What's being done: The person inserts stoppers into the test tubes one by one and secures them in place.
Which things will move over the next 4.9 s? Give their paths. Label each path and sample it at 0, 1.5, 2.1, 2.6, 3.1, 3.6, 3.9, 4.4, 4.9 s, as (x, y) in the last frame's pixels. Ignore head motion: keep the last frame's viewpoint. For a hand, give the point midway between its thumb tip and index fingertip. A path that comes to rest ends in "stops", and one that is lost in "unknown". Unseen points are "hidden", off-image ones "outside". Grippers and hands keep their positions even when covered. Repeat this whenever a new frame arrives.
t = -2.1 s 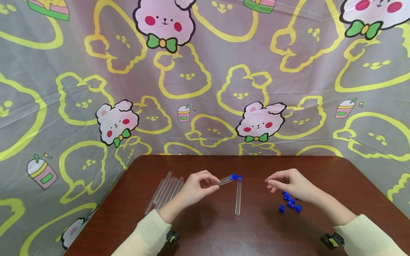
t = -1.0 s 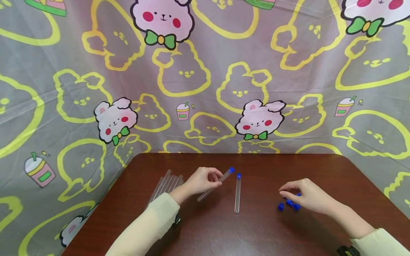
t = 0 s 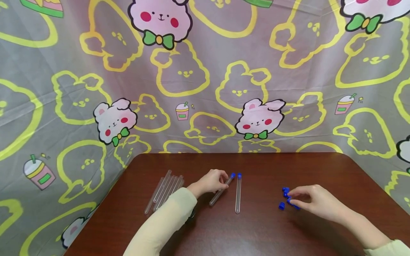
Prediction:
left hand: (228, 185) (228, 184) (211, 180) (197, 180) (187, 179) (183, 185) (182, 188) (179, 188) (178, 193)
right hand: (289, 201) (280, 207) (279, 210) (277, 212) (277, 210) (280, 206) (279, 203) (282, 204) (286, 203)

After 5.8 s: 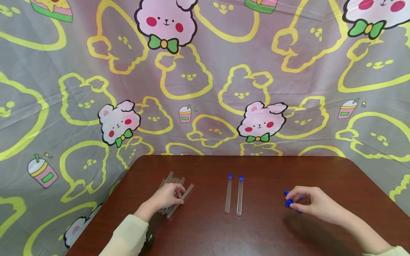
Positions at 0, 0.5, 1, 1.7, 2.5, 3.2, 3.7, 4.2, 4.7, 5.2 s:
clear test tube: (180, 201) (183, 201) (183, 199) (188, 193) (201, 186) (211, 186) (215, 188) (219, 188) stops
blue stopper: (289, 203) (290, 203) (289, 202) (284, 196) (272, 181) (257, 175) (249, 177) (244, 179) stops
left hand: (184, 198) (186, 200) (186, 197) (191, 193) (203, 188) (214, 189) (218, 190) (221, 191) (221, 192) (224, 193)
right hand: (289, 204) (290, 205) (289, 204) (285, 198) (272, 183) (257, 178) (251, 179) (245, 182) stops

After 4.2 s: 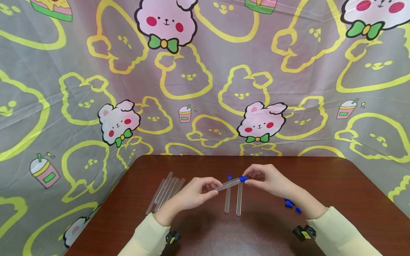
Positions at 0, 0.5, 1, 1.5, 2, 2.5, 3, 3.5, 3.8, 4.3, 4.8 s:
blue stopper: (243, 178) (243, 181) (244, 181) (246, 175) (246, 176) (245, 178) (242, 179) (245, 176) (244, 179) (243, 184) (233, 181)
right hand: (245, 182) (243, 183) (245, 183) (246, 178) (245, 179) (244, 181) (242, 180) (245, 177) (245, 180) (251, 183) (262, 187)

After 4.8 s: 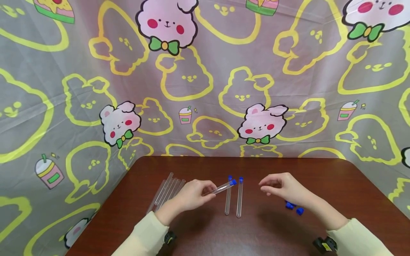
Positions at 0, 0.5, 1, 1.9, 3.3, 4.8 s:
clear test tube: (213, 191) (212, 192) (209, 194) (212, 195) (220, 198) (220, 198)
blue stopper: (233, 183) (230, 181) (224, 178) stops
left hand: (216, 194) (214, 193) (213, 191) (216, 191) (217, 188) (192, 192)
right hand: (262, 188) (269, 194) (279, 200) (287, 201) (295, 204) (299, 213)

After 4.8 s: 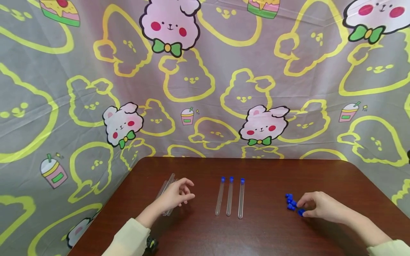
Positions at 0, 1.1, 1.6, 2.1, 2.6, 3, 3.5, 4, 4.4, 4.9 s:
clear test tube: hidden (177, 198) (177, 198) (177, 198) (177, 198) (178, 198) (181, 198) (184, 194) (191, 189) (204, 186)
blue stopper: (301, 212) (300, 213) (297, 207) (292, 203) (292, 202) (291, 202) (291, 202) (290, 200) (284, 198) (271, 190)
left hand: (194, 192) (184, 200) (177, 199) (177, 197) (179, 194) (181, 195) (185, 197) (187, 195) (192, 190) (206, 189)
right hand: (300, 214) (298, 217) (295, 209) (291, 204) (292, 204) (292, 204) (291, 204) (289, 203) (282, 199) (272, 192)

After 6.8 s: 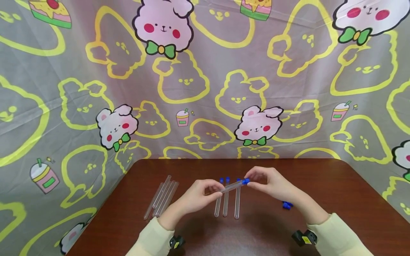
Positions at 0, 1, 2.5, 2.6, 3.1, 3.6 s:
clear test tube: (222, 190) (223, 185) (211, 190) (209, 191) (204, 189) (201, 190)
blue stopper: (245, 181) (246, 175) (233, 184) (230, 183) (225, 180) (220, 182)
left hand: (223, 194) (227, 187) (214, 192) (212, 192) (207, 191) (204, 192)
right hand: (246, 183) (246, 178) (254, 187) (256, 187) (266, 190) (275, 195)

